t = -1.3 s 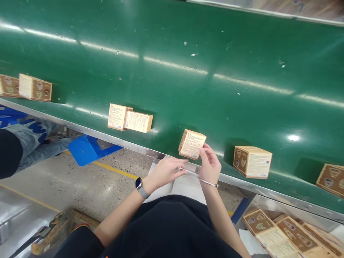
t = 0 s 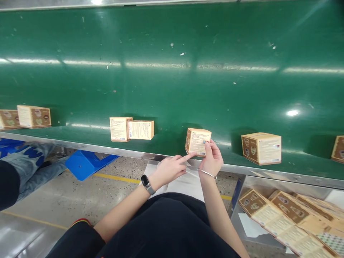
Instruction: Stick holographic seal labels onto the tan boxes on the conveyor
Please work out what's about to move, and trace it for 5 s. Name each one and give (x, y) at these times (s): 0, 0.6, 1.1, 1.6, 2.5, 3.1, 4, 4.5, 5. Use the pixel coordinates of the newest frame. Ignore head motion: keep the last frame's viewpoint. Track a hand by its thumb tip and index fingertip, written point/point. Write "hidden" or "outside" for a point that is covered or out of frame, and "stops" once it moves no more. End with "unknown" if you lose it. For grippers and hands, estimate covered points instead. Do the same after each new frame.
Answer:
holographic label sheet: (189, 168) hidden hidden (215, 222) (161, 217) (194, 191) (185, 161) (182, 162) (140, 164)
tan printed box: (141, 130) (141, 130) (141, 130) (141, 130) (141, 130) (141, 130) (196, 128) (200, 130) (200, 130)
tan printed box: (120, 129) (120, 129) (120, 129) (120, 129) (120, 129) (120, 129) (120, 129) (120, 129) (140, 131)
right hand: (207, 143)/(206, 145) (211, 133)/(215, 133) unknown

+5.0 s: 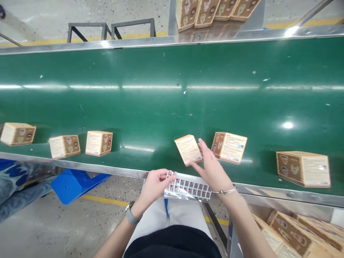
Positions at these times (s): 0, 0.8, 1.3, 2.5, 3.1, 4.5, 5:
holographic label sheet: (188, 188) (176, 183) (175, 181) (158, 183) (60, 178) (70, 169) (46, 168)
tan printed box: (189, 150) (180, 150) (182, 148) (189, 146) (204, 153) stops
left hand: (179, 176)/(175, 182) (168, 180)/(169, 182) (173, 178)/(172, 181) (160, 178)/(159, 181) (67, 170)/(59, 177) (70, 168)/(69, 170) (44, 164)/(43, 168)
right hand: (190, 160)/(198, 139) (187, 160)/(187, 160) (186, 147)/(189, 148) (186, 138)/(193, 141) (58, 166)/(62, 164) (77, 143)/(85, 145) (57, 149)/(71, 147)

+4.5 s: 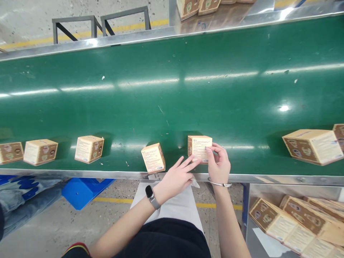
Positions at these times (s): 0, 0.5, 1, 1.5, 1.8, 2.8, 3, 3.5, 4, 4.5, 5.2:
holographic label sheet: (193, 183) (191, 187) (140, 207) (116, 210) (115, 206) (112, 185) (114, 185) (114, 186) (98, 200) (57, 195) (48, 172)
left hand: (192, 181)/(190, 184) (180, 181)/(176, 187) (139, 201)/(142, 187) (119, 198)/(117, 207) (116, 196)/(117, 201) (137, 188)/(139, 188) (136, 187)/(139, 187) (135, 188)/(136, 188) (99, 193)/(103, 196) (62, 189)/(64, 192) (63, 179)/(63, 181)
right hand: (208, 149)/(207, 150) (211, 161)/(212, 155) (141, 196)/(146, 183) (120, 203)/(124, 205) (120, 199)/(123, 199) (146, 162)/(150, 163) (146, 162)/(150, 163) (143, 161)/(148, 162) (97, 185)/(107, 177) (57, 190)/(59, 188) (69, 155)/(79, 156)

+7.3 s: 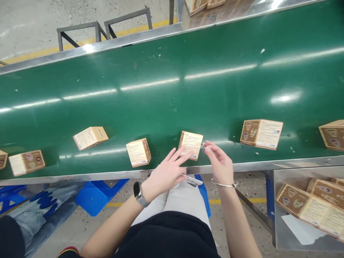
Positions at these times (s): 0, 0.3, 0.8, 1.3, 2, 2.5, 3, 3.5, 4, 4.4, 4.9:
holographic label sheet: (192, 181) (192, 178) (197, 179) (188, 186) (176, 189) (181, 182) (196, 180) (236, 177) (238, 173) (221, 175) (208, 170)
left hand: (187, 177)/(182, 178) (188, 175)/(184, 178) (194, 177)/(190, 178) (192, 179)/(192, 182) (176, 179)/(170, 189) (175, 177)/(173, 180) (191, 174)/(189, 178) (233, 170)/(228, 174) (231, 172)/(227, 173) (216, 167)/(216, 174) (205, 163)/(204, 169)
right hand: (207, 148)/(205, 151) (206, 146)/(204, 148) (212, 143)/(215, 145) (196, 181)/(194, 179) (182, 180)/(178, 181) (187, 149)/(188, 150) (205, 144)/(204, 146) (256, 136)/(262, 137) (245, 169)/(241, 173) (227, 167)/(221, 168) (220, 164)/(216, 167)

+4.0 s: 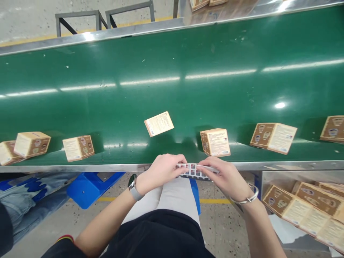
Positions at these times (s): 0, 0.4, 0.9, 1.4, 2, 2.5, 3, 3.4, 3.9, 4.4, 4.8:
holographic label sheet: (193, 171) (179, 172) (169, 166) (175, 173) (163, 169) (165, 169) (157, 168) (138, 174) (138, 174) (141, 173) (141, 173)
tan printed box: (159, 124) (159, 124) (159, 124) (160, 124) (159, 124) (160, 124) (150, 126) stops
left hand: (188, 169)/(187, 170) (176, 165)/(176, 170) (168, 161)/(168, 165) (165, 169)/(164, 172) (167, 156)/(166, 162) (170, 157)/(169, 163) (155, 165)/(157, 167) (137, 170)/(140, 177) (131, 174)/(130, 178) (135, 173)/(133, 177) (137, 173)/(135, 177)
right hand: (198, 167)/(197, 171) (183, 165)/(180, 166) (178, 162)/(174, 164) (170, 125)/(181, 107) (176, 122)/(178, 124) (182, 120)/(188, 117) (160, 162)/(163, 166) (142, 168)/(141, 168) (137, 152)/(139, 153) (138, 145)/(142, 146) (143, 142)/(153, 138)

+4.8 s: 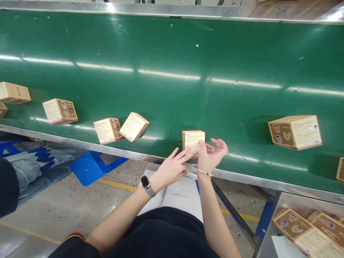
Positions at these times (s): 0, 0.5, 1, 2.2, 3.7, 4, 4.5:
holographic label sheet: (191, 173) (248, 185) outside (234, 177) (223, 170) (218, 171) (210, 165)
left hand: (186, 171)/(182, 175) (249, 187)/(243, 191) outside (222, 173)/(221, 178) (216, 168)/(213, 171) (219, 168)/(218, 171) (211, 159)/(205, 167)
right hand: (202, 140)/(213, 139) (247, 188)/(242, 180) outside (253, 176)/(251, 177) (251, 136)/(254, 139) (228, 164)/(224, 159) (219, 162)/(213, 162)

